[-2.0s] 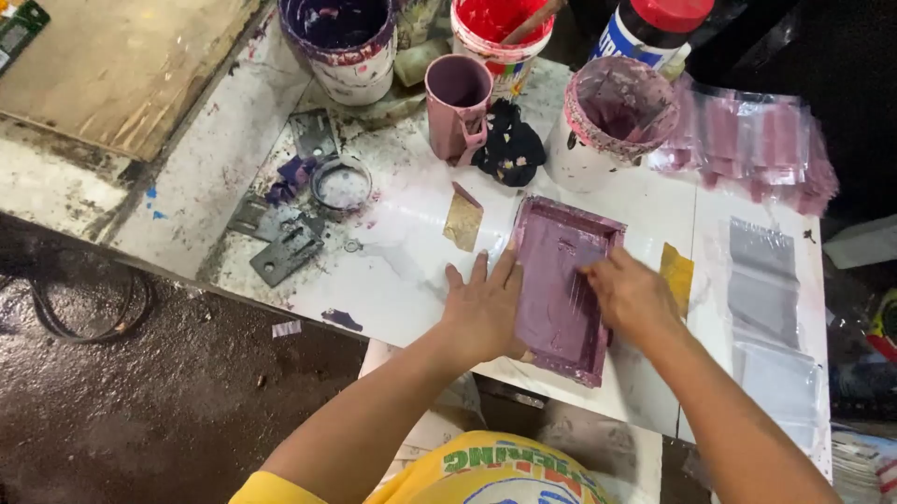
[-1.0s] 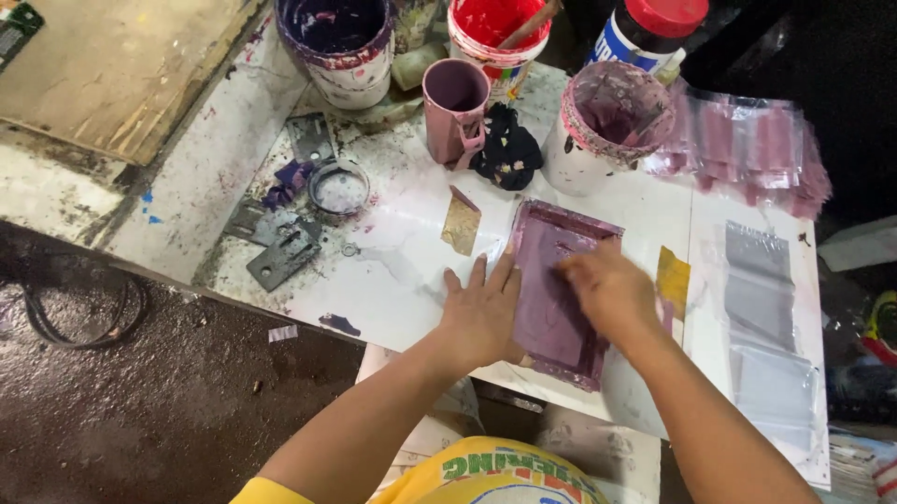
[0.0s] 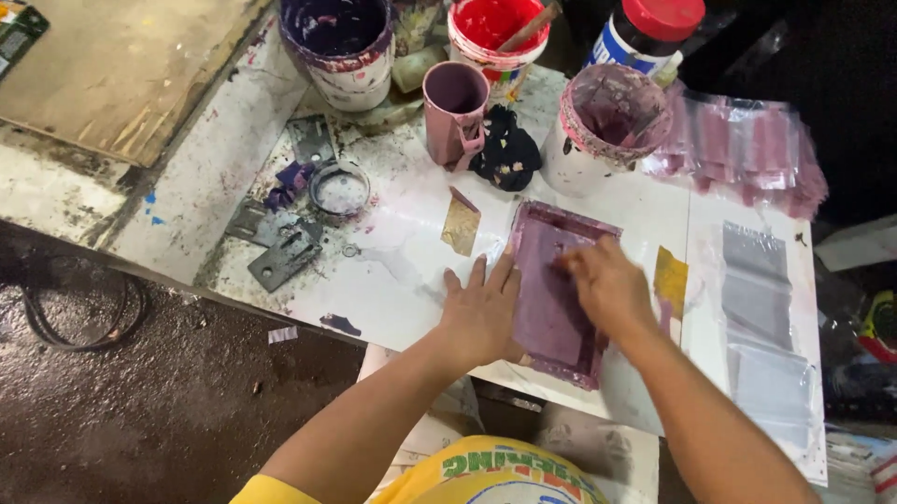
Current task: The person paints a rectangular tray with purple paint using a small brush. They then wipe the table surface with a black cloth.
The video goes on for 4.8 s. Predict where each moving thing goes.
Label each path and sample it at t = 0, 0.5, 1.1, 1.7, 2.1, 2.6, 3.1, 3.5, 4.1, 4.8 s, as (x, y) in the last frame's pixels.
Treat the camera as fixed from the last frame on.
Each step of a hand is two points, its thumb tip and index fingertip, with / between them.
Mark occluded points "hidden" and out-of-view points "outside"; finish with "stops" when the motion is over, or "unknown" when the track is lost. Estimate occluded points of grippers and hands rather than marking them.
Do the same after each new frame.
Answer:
small yellow squeegee (paint applicator): (563, 260) (560, 244) (571, 263) (569, 223) (548, 330) (574, 242) (562, 230) (543, 314) (567, 253) (580, 233)
right hand: (569, 264)/(572, 259) (562, 249)/(565, 248) (574, 270)/(582, 263) (572, 228)/(573, 226) (557, 341)/(555, 340) (577, 248)/(575, 245) (565, 235)/(564, 231) (543, 321)/(545, 319) (564, 260)/(568, 257) (582, 240)/(581, 239)

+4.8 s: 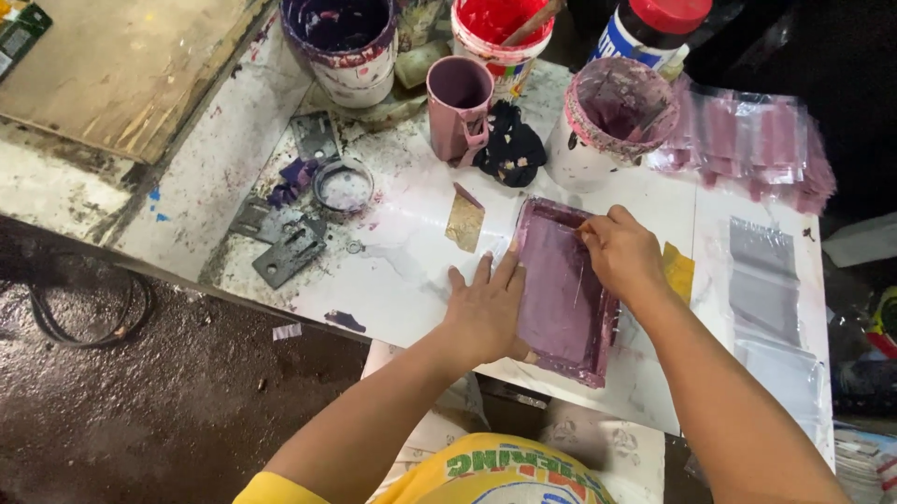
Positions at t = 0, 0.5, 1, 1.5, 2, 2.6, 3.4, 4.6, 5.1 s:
small yellow squeegee (paint applicator): (584, 228) (575, 237) (552, 331) (574, 239) (572, 227) (558, 239) (554, 313) (545, 319) (584, 239)
right hand: (586, 235)/(585, 234) (578, 242)/(579, 239) (559, 333)/(557, 331) (574, 245)/(574, 243) (575, 232)/(574, 229) (562, 240)/(558, 247) (555, 315)/(556, 323) (546, 324)/(555, 332) (585, 242)/(587, 240)

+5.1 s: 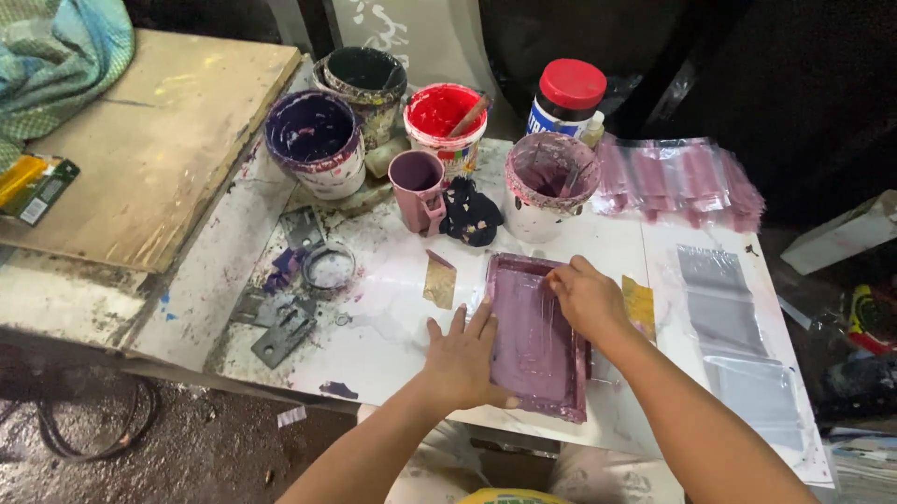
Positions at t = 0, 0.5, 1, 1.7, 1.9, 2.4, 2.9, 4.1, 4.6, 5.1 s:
small yellow squeegee (paint applicator): (551, 283) (534, 362) (540, 282) (527, 298) (524, 373) (528, 367) (534, 271) (535, 301) (535, 307) (545, 308)
left hand: (518, 404)/(494, 321) (514, 405)/(493, 317) (493, 402)/(492, 324) (492, 401)/(493, 325) (495, 404)/(494, 319) (509, 403)/(494, 323) stops
right hand: (552, 286)/(554, 283) (551, 370)/(535, 360) (540, 282)/(540, 279) (528, 301)/(532, 304) (534, 379)/(528, 371) (537, 367)/(533, 370) (534, 272)/(533, 269) (541, 302)/(542, 298) (539, 307)/(539, 310) (545, 313)/(550, 310)

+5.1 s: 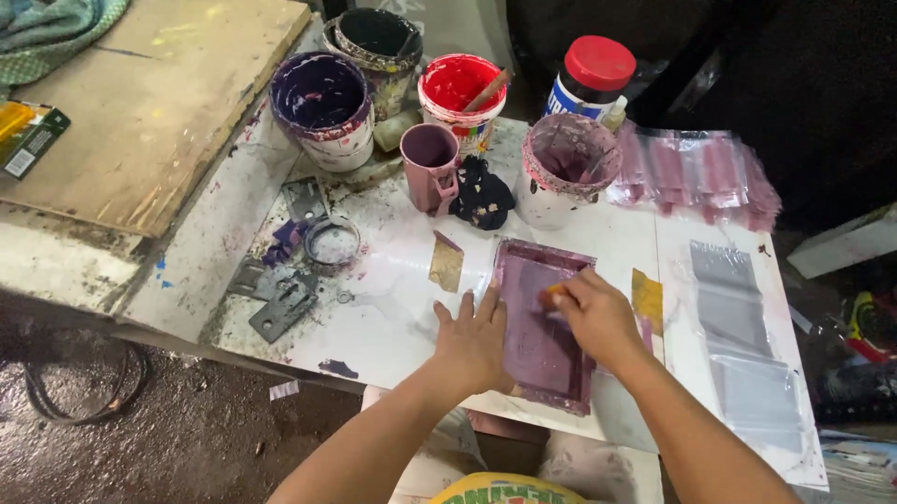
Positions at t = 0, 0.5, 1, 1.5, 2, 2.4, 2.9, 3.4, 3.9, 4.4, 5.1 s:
small yellow squeegee (paint applicator): (554, 295) (547, 284) (533, 256) (530, 272) (549, 293) (553, 265) (549, 269) (535, 363) (541, 284) (525, 266) (539, 341)
left hand: (513, 389)/(501, 306) (505, 395)/(499, 307) (503, 391)/(501, 305) (503, 393)/(505, 294) (499, 393)/(504, 296) (496, 390)/(501, 305) (515, 393)/(504, 300) (512, 394)/(504, 292) (513, 395)/(503, 298) (514, 392)/(497, 321) (517, 396)/(496, 329)
right hand: (554, 300)/(558, 297) (547, 291)/(551, 288) (537, 262)/(536, 259) (533, 273)/(535, 277) (552, 297)/(555, 293) (553, 272)/(556, 270) (552, 274)/(554, 274) (537, 370)/(535, 356) (541, 290)/(544, 287) (529, 268)/(529, 268) (542, 339)/(537, 339)

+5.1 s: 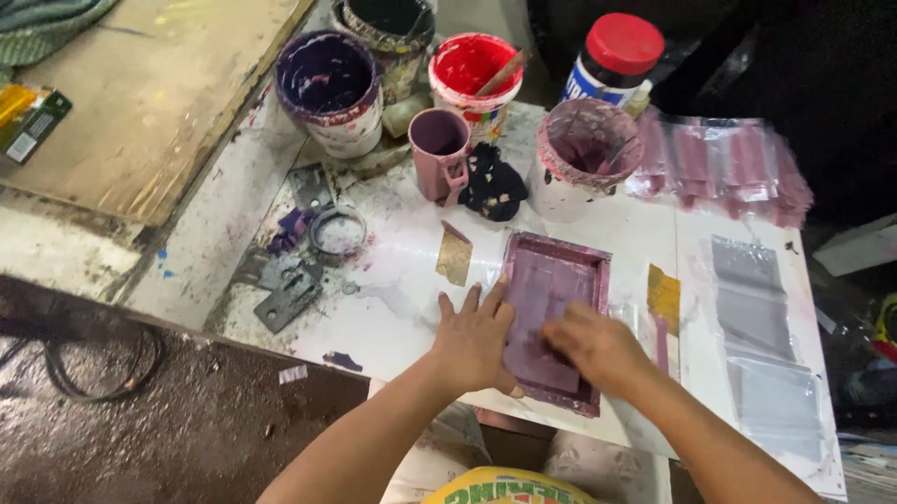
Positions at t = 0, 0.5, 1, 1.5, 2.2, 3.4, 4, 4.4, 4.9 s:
small yellow squeegee (paint applicator): (547, 337) (556, 255) (542, 357) (558, 282) (555, 261) (541, 344) (553, 256) (541, 351) (565, 288)
right hand: (550, 335)/(544, 335) (559, 261)/(561, 259) (547, 359)/(542, 356) (559, 290)/(556, 285) (557, 262)/(558, 258) (536, 348)/(541, 352) (560, 256)/(560, 253) (561, 366)/(543, 351) (567, 297)/(565, 290)

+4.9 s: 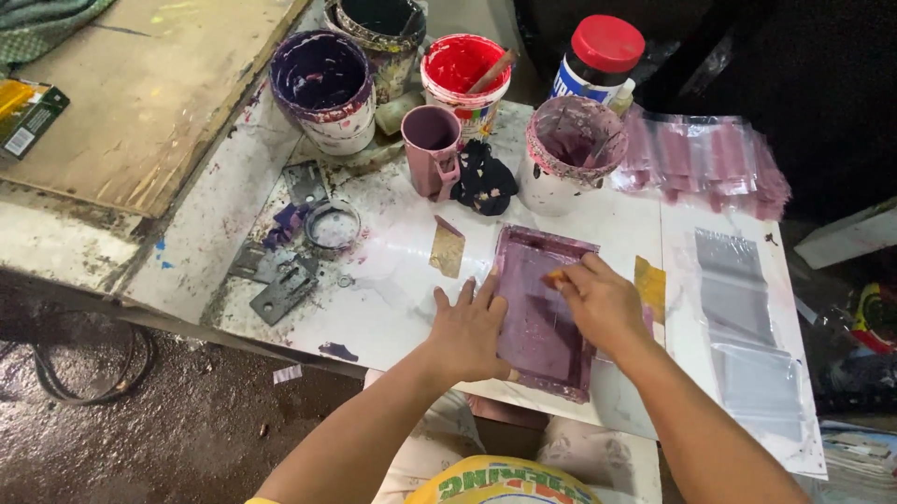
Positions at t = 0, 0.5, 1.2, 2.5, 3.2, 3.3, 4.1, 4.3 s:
small yellow squeegee (paint applicator): (555, 279) (547, 261) (533, 344) (554, 249) (540, 352) (553, 323) (542, 251) (538, 267)
right hand: (557, 287)/(556, 281) (547, 263)/(550, 265) (537, 356)/(540, 352) (558, 254)/(559, 252) (551, 354)/(543, 348) (555, 324)/(554, 319) (545, 257)/(545, 254) (541, 270)/(544, 270)

